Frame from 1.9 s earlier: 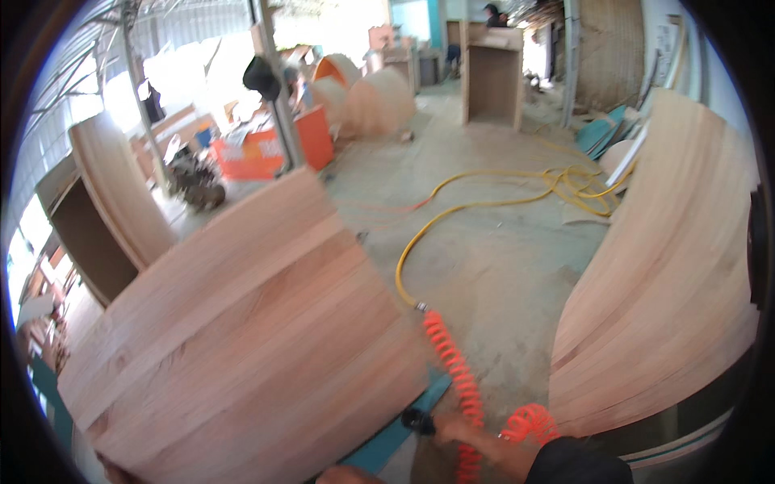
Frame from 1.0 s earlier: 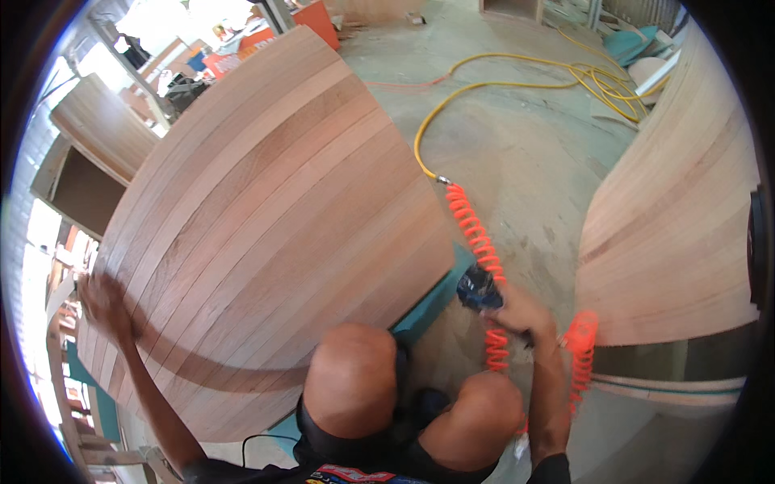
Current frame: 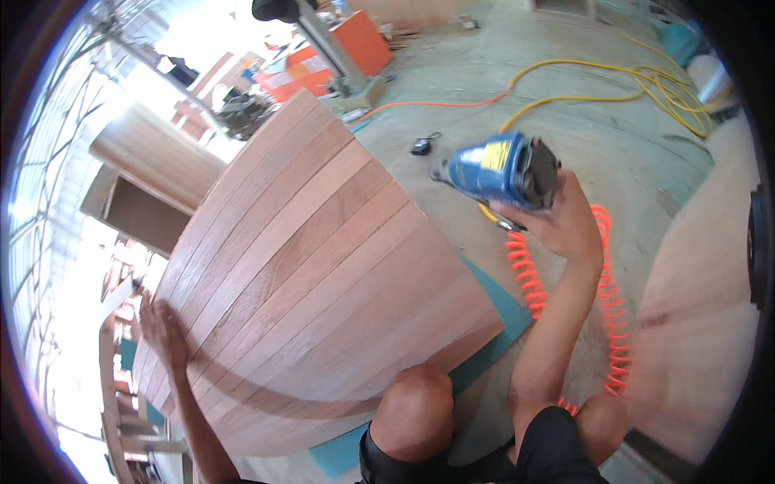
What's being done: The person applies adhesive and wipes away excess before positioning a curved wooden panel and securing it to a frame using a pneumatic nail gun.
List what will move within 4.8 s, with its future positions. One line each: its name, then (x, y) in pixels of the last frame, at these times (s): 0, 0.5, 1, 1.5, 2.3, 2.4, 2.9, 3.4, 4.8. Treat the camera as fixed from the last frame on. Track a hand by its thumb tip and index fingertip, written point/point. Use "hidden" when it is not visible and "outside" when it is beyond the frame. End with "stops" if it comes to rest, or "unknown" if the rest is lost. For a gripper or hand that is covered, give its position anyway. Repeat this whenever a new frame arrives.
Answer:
blue pneumatic nail gun: (503, 173) (494, 190) (489, 208) (505, 219) (504, 241) (509, 229) (474, 230) (505, 156) (431, 117)
left hand: (161, 301)/(151, 289) (194, 203)/(199, 228) (201, 196)/(204, 217) (189, 191)/(192, 203) (202, 211)/(187, 202) (266, 237)/(229, 209) unknown
right hand: (503, 198)/(510, 182) (506, 214)/(508, 200) (497, 232)/(504, 219) (503, 248)/(506, 230) (524, 262)/(519, 237) (526, 255)/(519, 227) (499, 225)/(475, 202) (485, 194)/(492, 177) (409, 164)/(430, 140)

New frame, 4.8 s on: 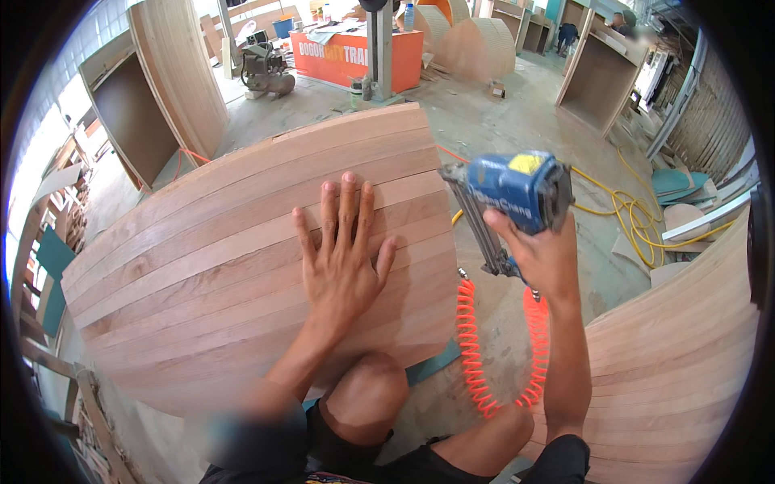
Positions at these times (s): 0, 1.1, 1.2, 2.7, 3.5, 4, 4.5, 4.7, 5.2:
blue pneumatic nail gun: (513, 194) (505, 225) (505, 236) (489, 265) (485, 299) (481, 294) (480, 313) (472, 318) (474, 323)
right hand: (490, 213)/(500, 203) (484, 247)/(494, 236) (485, 253)/(493, 244) (482, 295)/(488, 291) (476, 326)/(488, 318) (471, 328)/(484, 309) (479, 339)/(486, 334) (474, 344)/(481, 340) (473, 346)/(483, 338)

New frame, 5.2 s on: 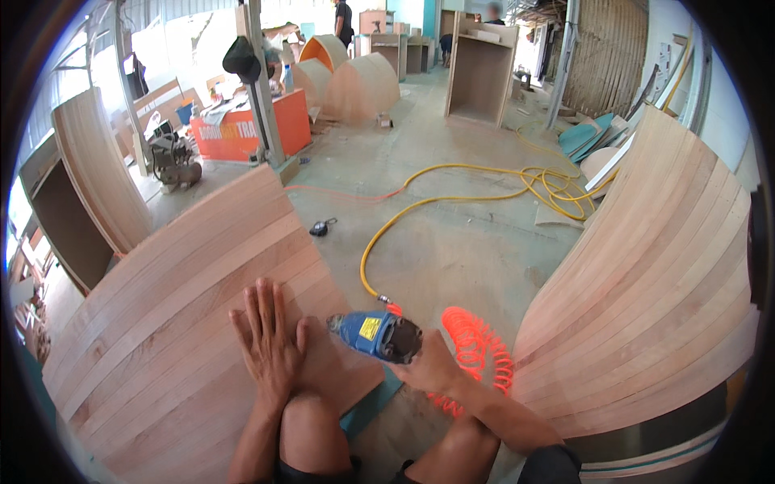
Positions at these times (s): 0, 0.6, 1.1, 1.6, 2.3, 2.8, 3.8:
blue pneumatic nail gun: (379, 335) (409, 330) (392, 363) (400, 378) (422, 386) (407, 407) (420, 407)
right hand: (386, 356)/(394, 346) (406, 356)/(411, 343) (411, 377)/(405, 359) (424, 388)/(426, 377) (429, 401)/(430, 393) (403, 417)/(407, 412) (417, 413)/(421, 412)

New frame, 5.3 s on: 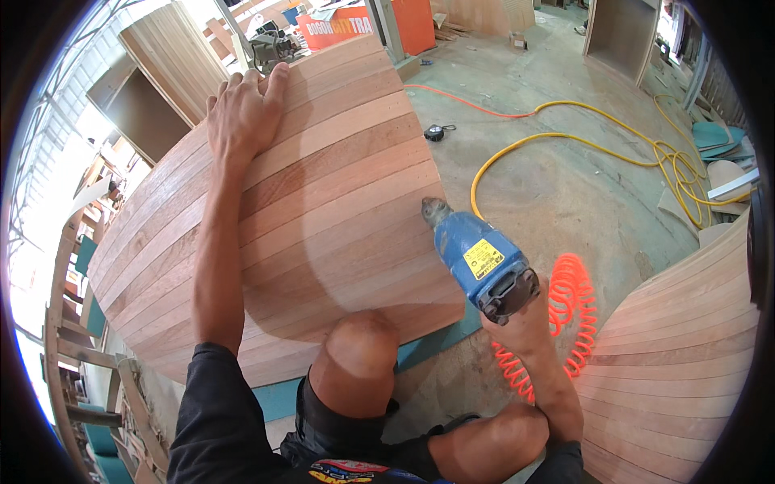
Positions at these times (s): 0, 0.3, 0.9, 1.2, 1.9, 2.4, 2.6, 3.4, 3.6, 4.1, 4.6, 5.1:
blue pneumatic nail gun: (482, 260) (490, 256) (482, 279) (482, 283) (468, 304) (484, 302) (475, 317) (472, 318) (462, 315) (455, 334) (455, 327) (447, 344)
left hand: (284, 66)/(255, 78) (284, 66)/(256, 78) (283, 64)/(254, 79) (281, 65)/(253, 79) (277, 65)/(249, 79) (276, 66)/(249, 80) (274, 62)/(246, 74) (274, 62)/(244, 72) (270, 62)/(240, 72) (270, 59)/(247, 66) stops
right hand: (476, 303)/(487, 290) (479, 294)/(484, 283) (474, 324)/(485, 305) (466, 321)/(483, 283) (470, 334)/(479, 284) (475, 339)/(487, 302) (461, 346)/(477, 311) (455, 344)/(473, 311) (455, 344)/(475, 311) (448, 355)/(469, 321) (448, 352)/(473, 319) (441, 364)/(463, 333)

